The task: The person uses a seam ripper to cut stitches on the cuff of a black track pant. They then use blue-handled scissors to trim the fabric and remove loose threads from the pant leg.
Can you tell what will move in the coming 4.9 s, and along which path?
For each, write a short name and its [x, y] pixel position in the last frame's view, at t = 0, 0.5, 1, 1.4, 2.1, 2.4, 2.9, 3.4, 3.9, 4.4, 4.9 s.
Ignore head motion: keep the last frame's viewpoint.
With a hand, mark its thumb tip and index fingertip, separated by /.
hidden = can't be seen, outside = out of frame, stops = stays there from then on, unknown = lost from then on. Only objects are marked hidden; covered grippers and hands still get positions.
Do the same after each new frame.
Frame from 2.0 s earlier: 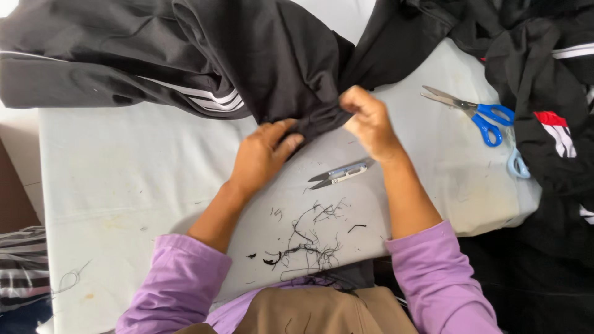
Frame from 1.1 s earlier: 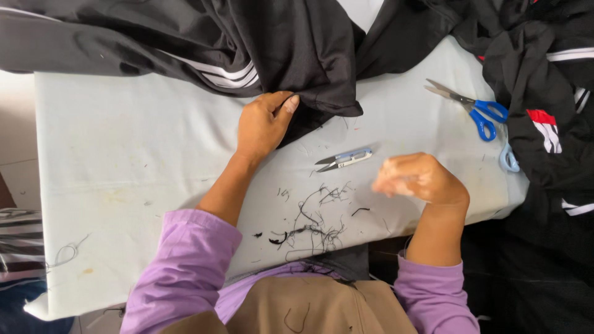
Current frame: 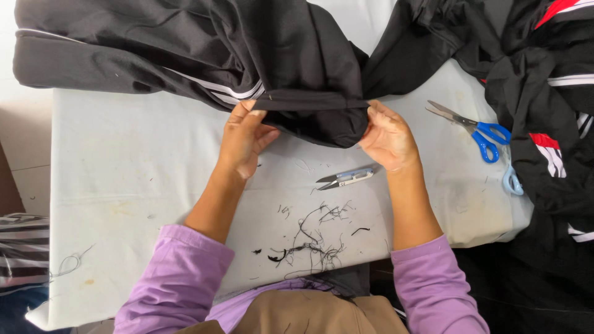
black track pants with white stripes: [274, 56] [272, 64] [290, 67] [279, 62] [277, 56] [272, 52] [287, 54] [297, 63] [287, 62] [284, 72] [289, 75]
small thread snips: [347, 177] [347, 177] [347, 177] [347, 177] [351, 180] [365, 128] [410, 107] [407, 116] [372, 117] [379, 147] [374, 130]
left hand: [265, 110]/[261, 110] [250, 92]/[263, 120] [286, 117]/[291, 128] [257, 100]/[270, 96] [333, 119]/[334, 115] [307, 103]/[314, 93] [356, 149]/[350, 136] [360, 161]/[348, 149] [294, 107]/[306, 91] [310, 113]/[331, 117] [334, 157]/[332, 132]
right hand: [371, 111]/[365, 112] [356, 130]/[353, 134] [388, 96]/[373, 102] [384, 115]/[380, 102] [353, 191]/[357, 176] [360, 129]/[360, 112] [388, 99]/[385, 104] [381, 108]/[380, 103] [354, 117]/[351, 129] [381, 115]/[363, 108] [381, 102]/[353, 112]

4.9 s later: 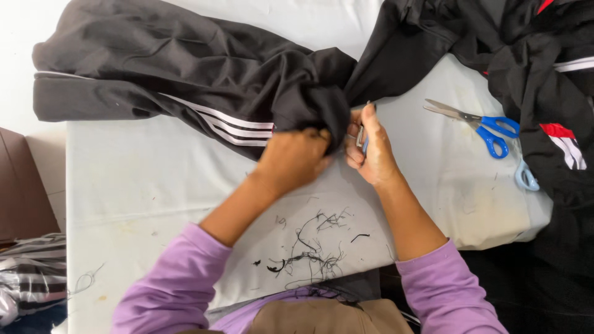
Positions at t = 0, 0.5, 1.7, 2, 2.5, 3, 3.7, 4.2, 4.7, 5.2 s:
small thread snips: [362, 133] [381, 111] [374, 115] [382, 110] [385, 118] [369, 123] [371, 124] [359, 132] [342, 135] [338, 137]
left hand: [326, 163]/[323, 138] [364, 195]/[353, 191] [350, 158]/[337, 136] [339, 157]/[337, 150] [321, 139]/[322, 131] [330, 153]/[331, 133] [320, 150]/[329, 125] [321, 146]/[322, 118] stops
right hand: [368, 104]/[343, 117] [361, 105]/[354, 115] [353, 117]/[354, 128] [362, 111]/[359, 111] [369, 113]/[360, 116] [341, 130]/[344, 114] [358, 135]/[354, 136] [372, 128]/[357, 120] [350, 136]/[347, 119] [347, 138]/[343, 122]

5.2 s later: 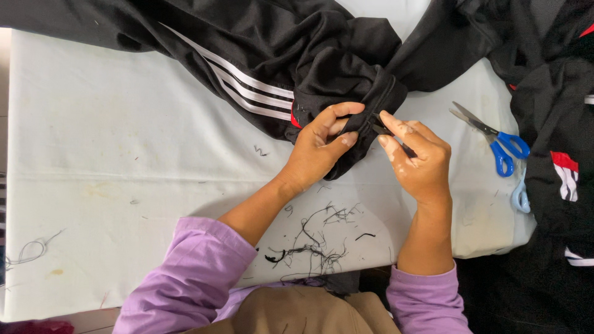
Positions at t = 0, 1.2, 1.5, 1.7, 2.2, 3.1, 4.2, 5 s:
small thread snips: [392, 135] [388, 133] [387, 135] [396, 132] [410, 200] [392, 140] [386, 139] [385, 144]
left hand: [355, 137]/[360, 107] [356, 138]/[362, 107] [356, 142]/[365, 112] [354, 143]/[366, 110] [344, 137]/[356, 93] [357, 143]/[365, 103] [353, 137]/[357, 104] [345, 136]/[353, 105]
right hand: [383, 133]/[385, 115] [379, 131]/[383, 112] [380, 131]/[377, 118] [384, 129]/[387, 109] [395, 219]/[370, 203] [374, 130]/[374, 134] [373, 141]/[379, 136] [377, 147]/[381, 147]

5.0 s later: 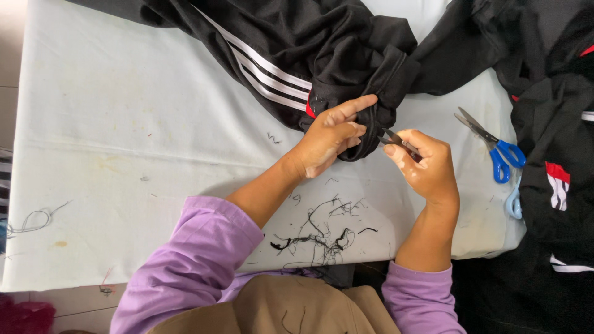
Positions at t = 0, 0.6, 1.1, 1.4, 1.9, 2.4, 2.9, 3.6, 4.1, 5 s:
black track pants with white stripes: [319, 50] [320, 52] [322, 53] [319, 52] [320, 52] [323, 53] [325, 56] [317, 39] [309, 11] [310, 19]
small thread snips: [397, 141] [413, 142] [423, 185] [406, 141] [395, 139] [401, 140] [413, 132] [435, 128] [401, 115] [374, 136]
left hand: [358, 131]/[369, 100] [360, 137]/[374, 105] [358, 141]/[374, 109] [358, 133]/[371, 97] [359, 137]/[373, 104] [364, 144]/[382, 105] [376, 146]/[389, 95] [317, 64]/[328, 67] [304, 63]/[322, 53] [309, 56]/[313, 31]
right hand: [389, 143]/[393, 144] [392, 138]/[398, 125] [412, 191]/[398, 203] [392, 142]/[392, 138] [383, 135]/[389, 142] [378, 135]/[388, 116] [387, 129]/[393, 130] [426, 116]/[406, 108] [374, 107]/[405, 67] [356, 134]/[358, 140]

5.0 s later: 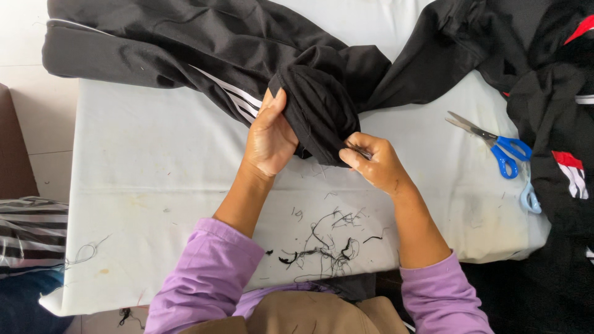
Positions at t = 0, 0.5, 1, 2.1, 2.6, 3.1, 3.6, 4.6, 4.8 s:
black track pants with white stripes: [283, 63] [287, 70] [291, 71] [291, 77] [293, 77] [287, 79] [287, 80] [276, 72] [276, 73]
small thread snips: [360, 150] [362, 140] [372, 146] [381, 154] [389, 142] [374, 153] [387, 149] [367, 139] [367, 136]
left hand: [284, 92]/[287, 72] [324, 121]/[329, 109] [336, 128]/[339, 121] [333, 123]/[339, 114] [333, 125]/[329, 130] [323, 106]/[322, 104] [335, 118]/[333, 115] [317, 103]/[318, 110] [317, 103]/[319, 110]
right hand: [343, 151]/[346, 156] [345, 136]/[346, 121] [352, 136]/[362, 135] [356, 154]/[359, 146] [365, 137]/[366, 137] [353, 140]/[361, 137] [367, 134]/[367, 137] [362, 139]/[364, 119] [364, 138]/[367, 119]

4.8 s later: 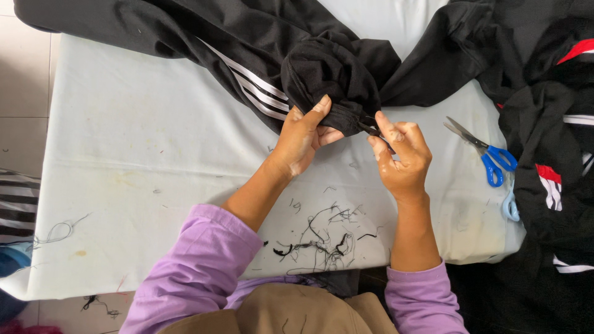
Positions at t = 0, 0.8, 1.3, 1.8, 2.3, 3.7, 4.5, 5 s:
black track pants with white stripes: [292, 56] [294, 56] [296, 57] [295, 58] [296, 60] [315, 64] [325, 71] [318, 49]
small thread snips: [377, 133] [379, 138] [376, 139] [384, 152] [398, 161] [420, 159] stops
blue-handled scissors: [484, 149] [484, 149] [484, 149] [484, 149] [484, 149] [484, 149] [471, 189] [457, 217]
left hand: [332, 93]/[332, 100] [337, 98]/[335, 102] [341, 104]/[336, 100] [341, 104]/[336, 99] [342, 104]/[340, 104] [338, 103]/[348, 114] [366, 144]/[351, 156] [352, 93]/[365, 79]
right hand: [372, 134]/[380, 115] [374, 133]/[378, 116] [370, 133]/[372, 116] [361, 143]/[372, 133] [380, 158]/[373, 174] [430, 156]/[438, 141] [467, 216]/[483, 211] [428, 248]/[431, 226]

